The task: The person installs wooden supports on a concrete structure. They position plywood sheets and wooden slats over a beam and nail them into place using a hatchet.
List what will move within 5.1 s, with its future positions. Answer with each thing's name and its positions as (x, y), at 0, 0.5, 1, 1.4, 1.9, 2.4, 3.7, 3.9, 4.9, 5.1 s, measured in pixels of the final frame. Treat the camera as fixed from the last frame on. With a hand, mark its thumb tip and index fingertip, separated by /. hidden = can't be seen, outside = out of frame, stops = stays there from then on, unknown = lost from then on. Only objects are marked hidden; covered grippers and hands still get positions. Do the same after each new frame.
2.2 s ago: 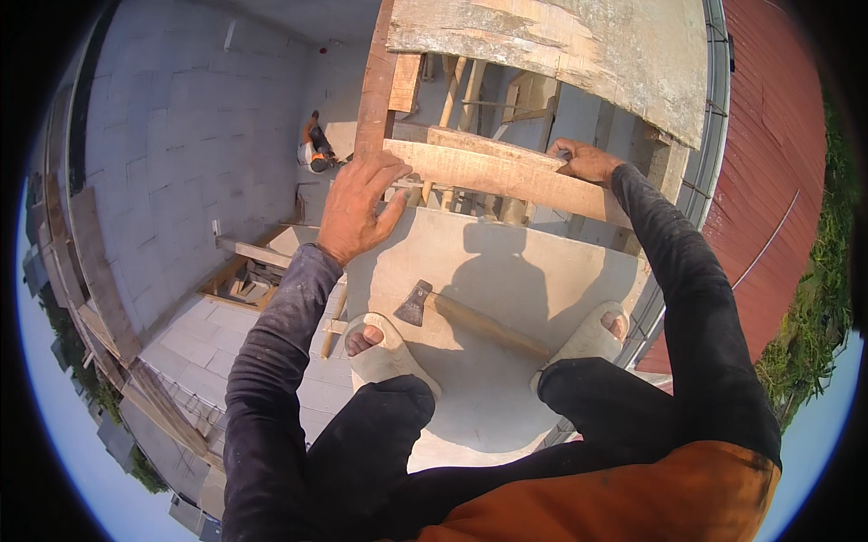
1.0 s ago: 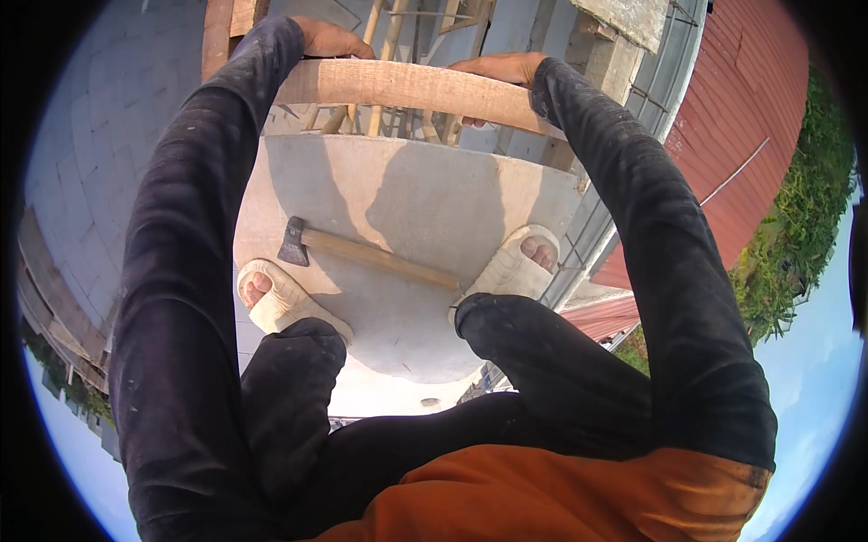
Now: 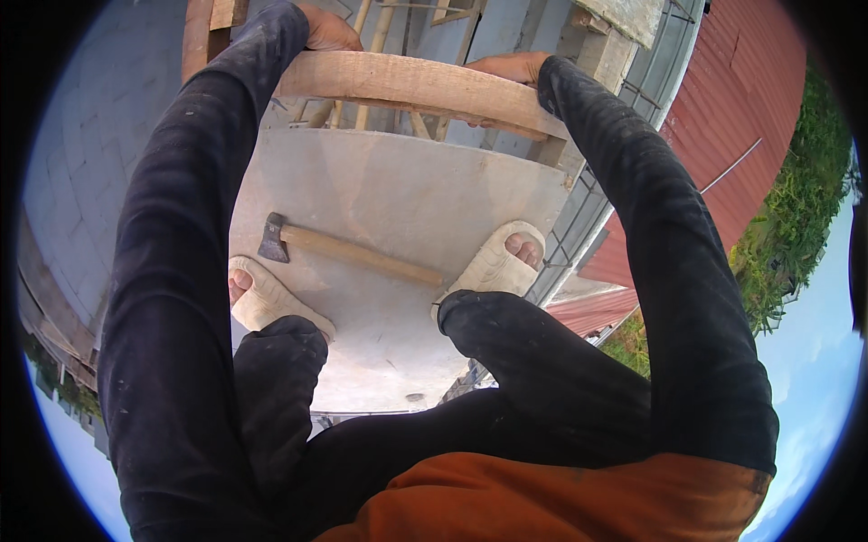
rough narrow wooden slat: (414, 110) (415, 109) (416, 108) (385, 101) (402, 102) (399, 112) (397, 108) stops
left hand: (346, 71)/(351, 62) (370, 52)/(361, 42) (347, 142)/(333, 98) (191, 98)/(233, 109) (180, 83)/(222, 58) (194, 92)/(234, 90) stops
right hand: (456, 73)/(452, 91) (420, 74)/(421, 92) (444, 95)/(441, 99) (443, 89)/(441, 98) (432, 81)/(437, 87) (430, 89)/(425, 95) (440, 94)/(434, 97) (437, 95)/(429, 95) (428, 86)/(434, 94) (435, 86)/(440, 90)

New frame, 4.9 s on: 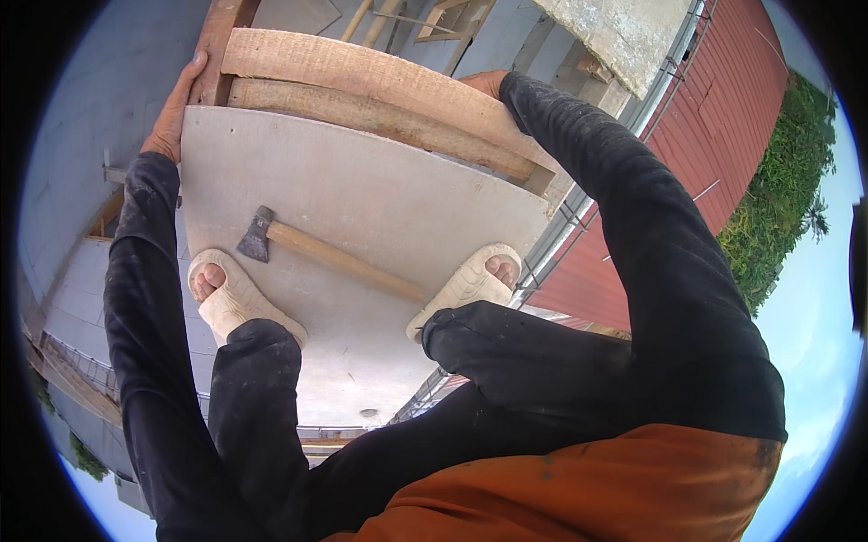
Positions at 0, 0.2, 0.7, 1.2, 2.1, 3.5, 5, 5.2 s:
hatchet with wooden handle: (330, 256) (330, 256) (330, 256) (330, 256) (330, 256) (353, 279) (533, 92) (529, 95)
rough narrow wooden slat: (388, 121) (390, 117) (394, 114) (387, 114) (389, 118) (414, 131) stops
left hand: (204, 57)/(234, 69) (209, 53)/(236, 64) (210, 54)/(240, 62) (207, 55)/(238, 67) (223, 47)/(210, 59) (454, 82)/(433, 92) (442, 92)/(431, 87) (445, 90)/(432, 85)
right hand: (430, 102)/(430, 111) (439, 103)/(437, 108) (458, 115)/(454, 115) (464, 115)/(464, 116) (467, 115)/(470, 110) (371, 310)/(364, 269) (539, 91)/(534, 78) (537, 92)/(533, 84)

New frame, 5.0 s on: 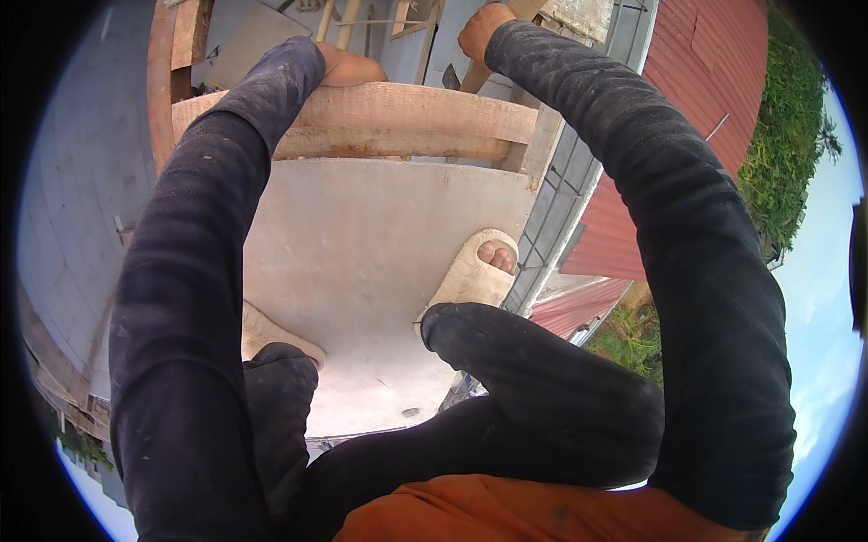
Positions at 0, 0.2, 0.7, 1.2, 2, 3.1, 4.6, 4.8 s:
hatchet with wooden handle: (483, 65) (480, 69) (453, 66) (439, 70) (473, 67) (459, 67) (382, 55) (377, 52)
left hand: (382, 95)/(377, 92) (384, 93)/(377, 90) (383, 97)/(375, 92) (386, 92)/(374, 88) (380, 95)/(373, 91) (381, 95)/(368, 88) (159, 132)/(184, 139) (167, 130)/(192, 138)
right hand: (490, 61)/(482, 50) (489, 63)/(483, 56) (465, 70)/(447, 63) (442, 76)/(431, 65) (478, 65)/(456, 66) (462, 78)/(443, 75) (362, 77)/(360, 60) (359, 76)/(360, 59)

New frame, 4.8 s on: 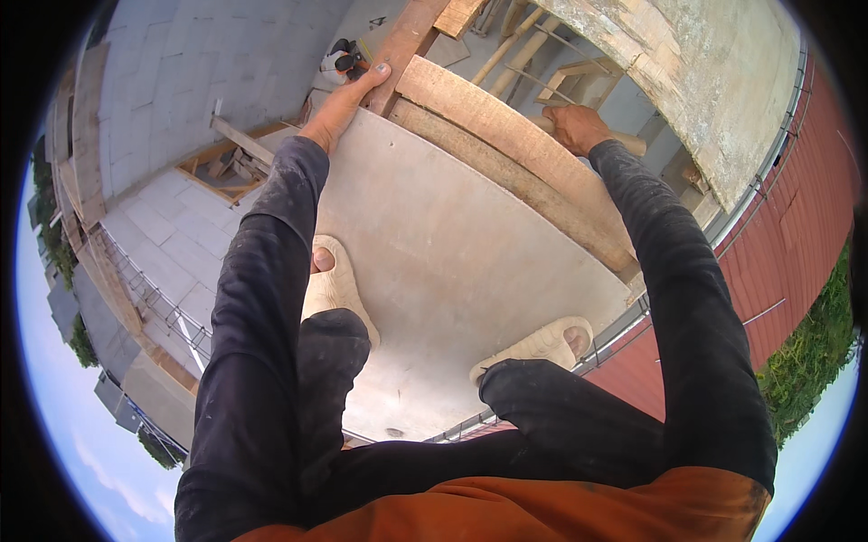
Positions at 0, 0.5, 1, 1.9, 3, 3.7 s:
hatchet with wooden handle: (563, 127) (550, 124) (570, 127) (632, 159) stops
left hand: (384, 71)/(381, 92) (383, 65)/(383, 90) (371, 71)/(385, 88) (363, 78)/(380, 90) (380, 73)/(391, 89) (375, 72)/(385, 90)
right hand: (542, 138)/(545, 123) (529, 133)/(531, 127) (552, 139)/(568, 120) (605, 105)/(611, 114) (628, 121)/(632, 129) (627, 112)/(631, 121)

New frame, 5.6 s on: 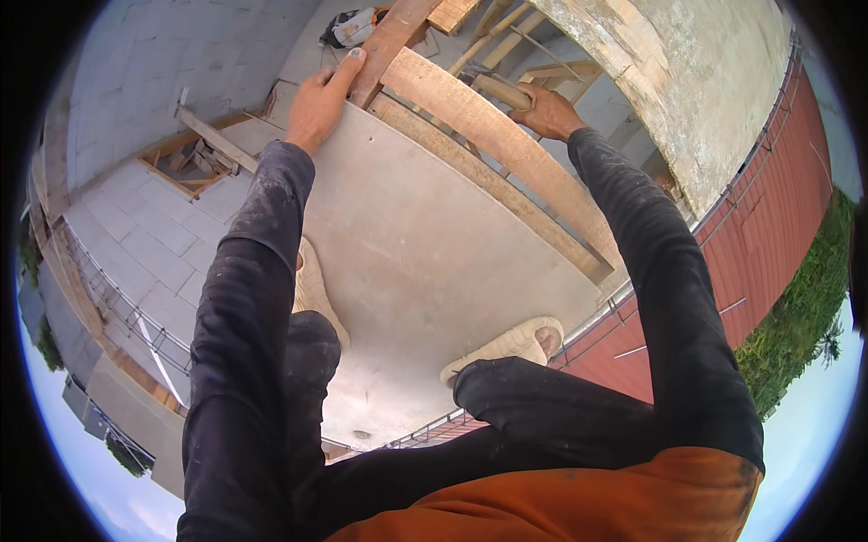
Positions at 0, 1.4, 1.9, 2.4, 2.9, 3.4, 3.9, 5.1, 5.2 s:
hatchet with wooden handle: (526, 103) (530, 122) (529, 129) (530, 124) (538, 130) (563, 138) (560, 138) (590, 172) (593, 169)
left hand: (361, 56)/(345, 77) (363, 53)/(348, 79) (370, 55)/(349, 79) (364, 52)/(347, 72) (364, 50)/(347, 67) (372, 58)/(359, 77) (499, 131)/(512, 78) (494, 156)/(491, 95) (497, 158)/(494, 100)
right hand: (510, 115)/(516, 92) (487, 131)/(490, 129) (490, 131)/(490, 129) (489, 131)/(488, 125) (520, 148)/(514, 131) (563, 150)/(548, 129) (571, 150)/(564, 134) (580, 180)/(566, 175) (582, 183)/(570, 177)

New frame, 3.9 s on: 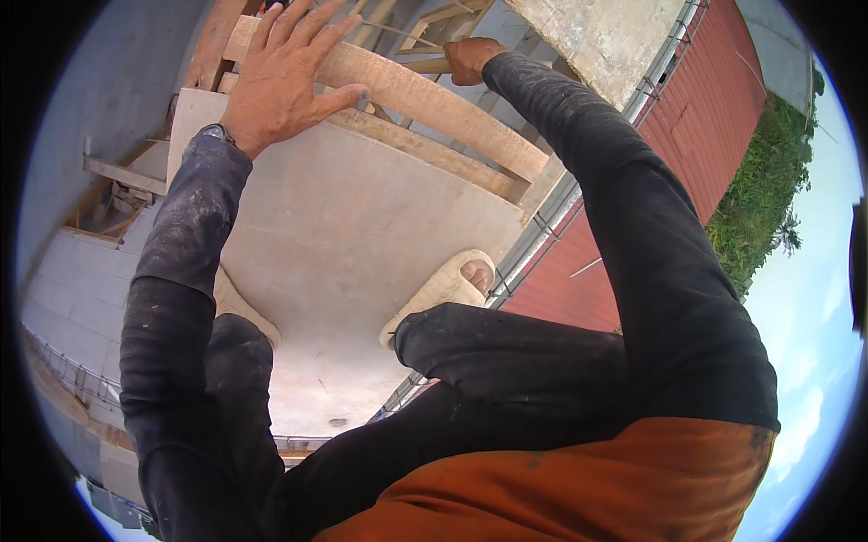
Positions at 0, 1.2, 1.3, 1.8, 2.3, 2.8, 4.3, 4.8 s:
hatchet with wooden handle: (445, 65) (486, 92) (489, 89) (442, 44) (548, 182) (543, 239) (556, 505) (610, 479)
weathered peeling plywood sheet: (604, 38) (604, 38) (604, 38) (604, 38) outside outside hidden hidden
left hand: (354, 69)/(355, 10) (361, 98)/(347, 38) (365, 98)/(351, 42) (366, 83)/(349, 53) outside outside unknown
right hand: (458, 74)/(449, 61) (477, 103)/(460, 101) (479, 105)/(465, 103) (453, 59)/(451, 48) (551, 216)/(558, 202) (525, 269)/(525, 267) (536, 519)/(540, 508) (599, 490)/(600, 484)

